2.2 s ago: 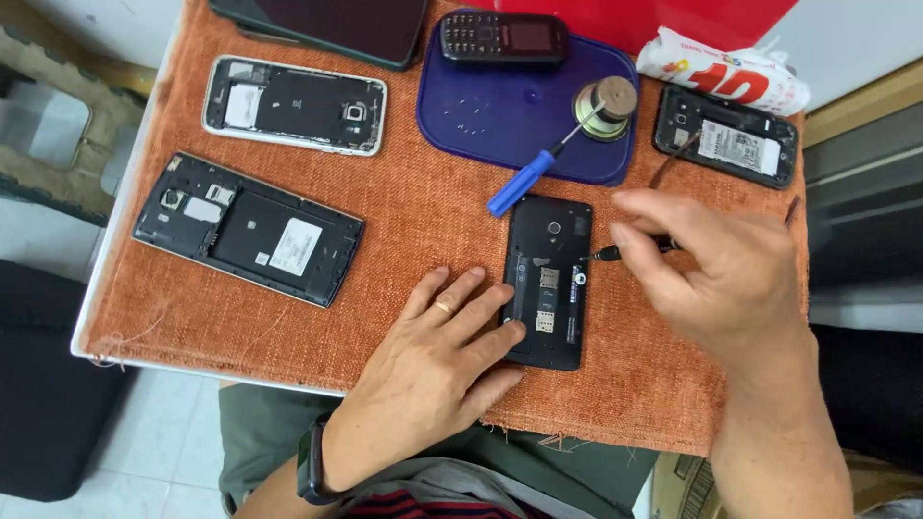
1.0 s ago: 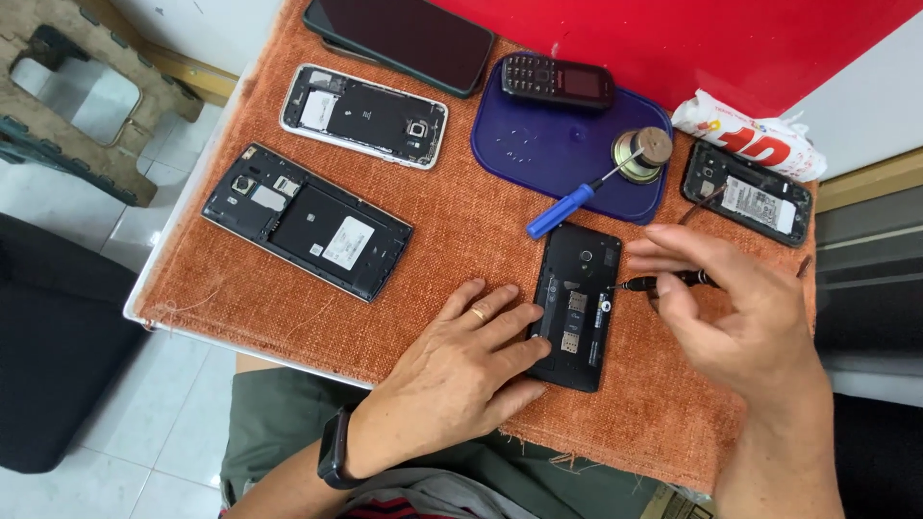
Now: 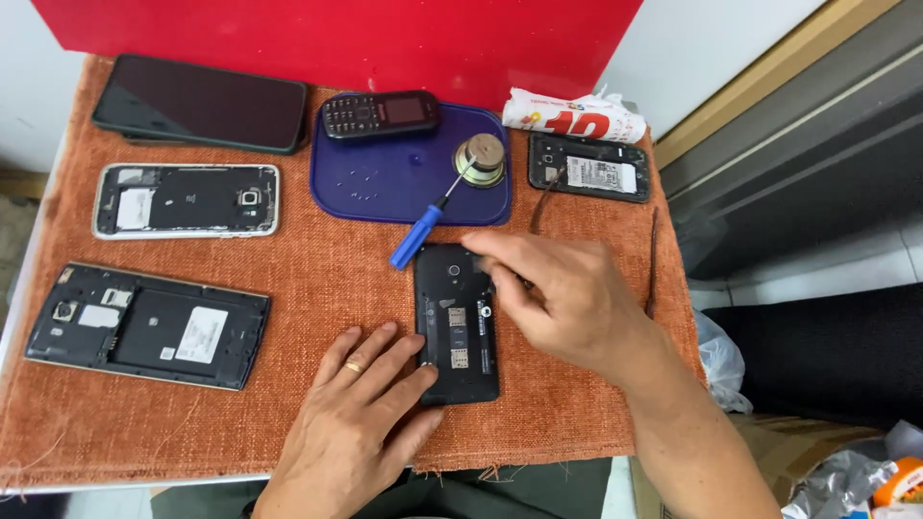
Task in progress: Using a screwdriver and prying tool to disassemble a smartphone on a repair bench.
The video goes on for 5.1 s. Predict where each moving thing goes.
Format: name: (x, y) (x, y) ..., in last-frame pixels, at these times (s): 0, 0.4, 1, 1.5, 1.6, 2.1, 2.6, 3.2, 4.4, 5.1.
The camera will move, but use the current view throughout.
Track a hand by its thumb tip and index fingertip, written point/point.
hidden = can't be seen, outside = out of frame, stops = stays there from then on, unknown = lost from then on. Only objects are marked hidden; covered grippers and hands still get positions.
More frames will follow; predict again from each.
left hand: (441, 413)/(433, 373) (435, 411)/(428, 375) (426, 425)/(416, 383) (426, 415)/(420, 373) (428, 411)/(420, 374) (429, 411)/(421, 372) (426, 415)/(422, 374) (427, 412)/(419, 377) (425, 416)/(419, 376) (439, 405)/(431, 370)
right hand: (498, 268)/(470, 243) (503, 251)/(494, 225) (509, 267)/(486, 226) (499, 285)/(500, 210) (508, 262)/(497, 221) (504, 261)/(487, 235) (501, 282)/(473, 241) (507, 269)/(487, 234) (515, 279)/(489, 240) (510, 280)/(486, 235)

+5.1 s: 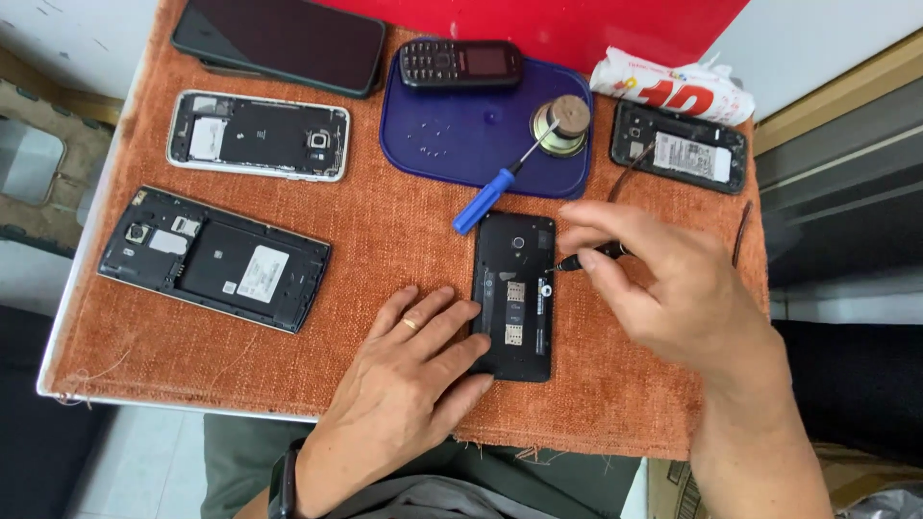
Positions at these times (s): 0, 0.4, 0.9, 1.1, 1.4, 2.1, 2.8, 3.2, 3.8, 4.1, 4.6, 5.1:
left hand: (490, 380)/(486, 343) (493, 383)/(489, 339) (496, 382)/(490, 340) (496, 383)/(490, 340) (495, 379)/(489, 338) (490, 376)/(483, 339) (484, 382)/(479, 344) (485, 381)/(479, 344) (492, 395)/(493, 344) (501, 424)/(503, 352) (505, 435)/(500, 357) (499, 401)/(498, 358)
right hand: (585, 261)/(569, 209) (590, 257)/(570, 213) (559, 259)/(541, 215) (579, 270)/(530, 220) (582, 266)/(546, 225) (582, 247)/(561, 204) (586, 246)/(570, 208) (583, 246)/(578, 212) (584, 252)/(571, 215) (576, 270)/(559, 213) (596, 250)/(581, 199) (583, 246)/(573, 209)

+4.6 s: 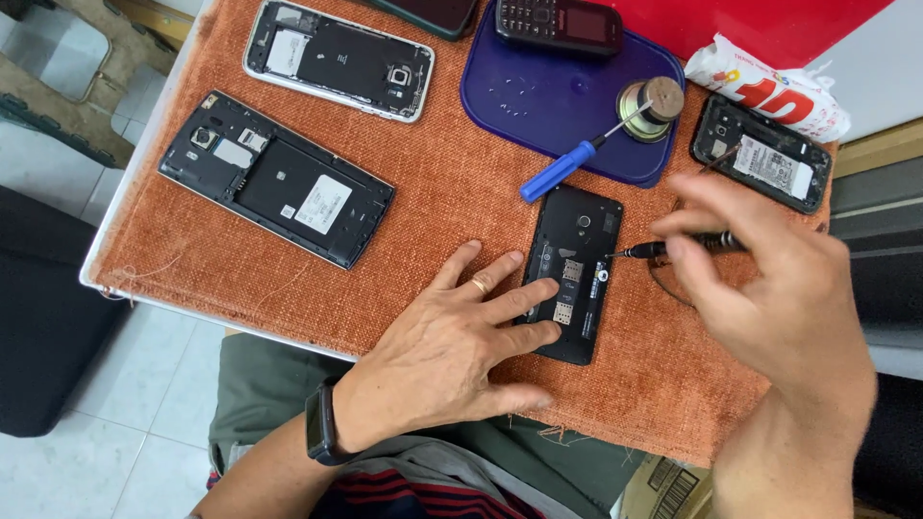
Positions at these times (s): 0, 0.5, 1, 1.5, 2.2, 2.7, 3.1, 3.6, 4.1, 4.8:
left hand: (551, 408)/(554, 331) (547, 374)/(553, 332) (547, 372)/(553, 332) (545, 370)/(553, 333) (548, 367)/(554, 333) (545, 375)/(560, 333) (551, 371)/(561, 336) (545, 375)/(554, 338) (545, 370)/(556, 334) (555, 363)/(563, 329)
right hand: (677, 240)/(676, 183) (667, 233)/(668, 192) (674, 229)/(679, 182) (678, 233)/(675, 194) (664, 233)/(670, 195) (685, 243)/(660, 200) (667, 255)/(663, 187) (681, 200)/(693, 181) (691, 217)/(694, 185) (683, 210)/(689, 186)

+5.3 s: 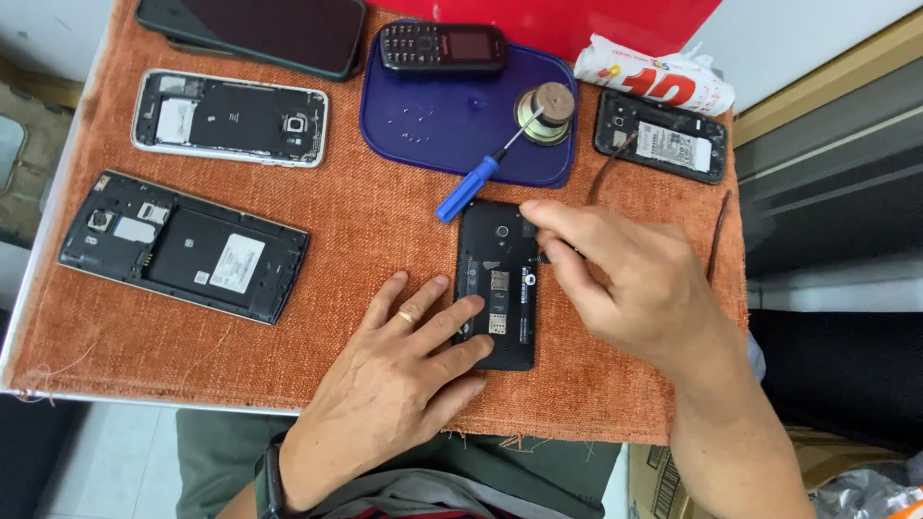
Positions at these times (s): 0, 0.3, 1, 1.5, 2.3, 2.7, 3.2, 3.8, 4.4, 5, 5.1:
black precision screwdriver: (555, 254) (553, 251) (567, 244) (577, 244) (565, 248) (565, 252) (568, 242) (575, 249) (579, 241) (566, 248) (569, 246)
right hand: (550, 233)/(532, 211) (554, 233)/(532, 210) (569, 224)/(552, 189) (559, 211)/(563, 193) (567, 226)/(542, 197) (552, 232)/(553, 194) (567, 239)/(556, 177) (576, 253)/(568, 178) (566, 227)/(573, 181) (554, 229)/(545, 205) (563, 233)/(547, 202)

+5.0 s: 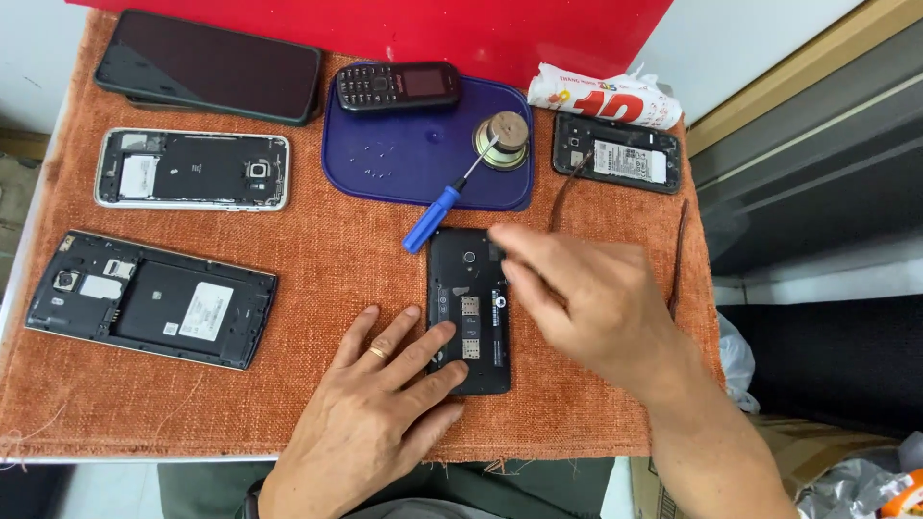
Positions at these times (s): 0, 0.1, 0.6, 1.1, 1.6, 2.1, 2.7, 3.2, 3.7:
black precision screwdriver: (524, 274) (526, 272) (532, 270) (531, 267) (543, 265) (534, 269) (543, 266) (544, 267) (535, 269)
left hand: (462, 407)/(465, 369) (462, 408)/(464, 369) (450, 406)/(452, 373) (448, 408)/(447, 373) (449, 413)/(449, 378) (447, 413)/(447, 377) (448, 416)/(449, 378) (448, 415)/(446, 375) (450, 409)/(448, 371)
right hand: (512, 256)/(498, 235) (522, 258)/(500, 232) (527, 251)/(516, 224) (534, 254)/(513, 214) (535, 230)/(535, 202) (537, 256)/(525, 206) (539, 240)/(531, 205) (539, 238)/(533, 210) (536, 251)/(521, 221)

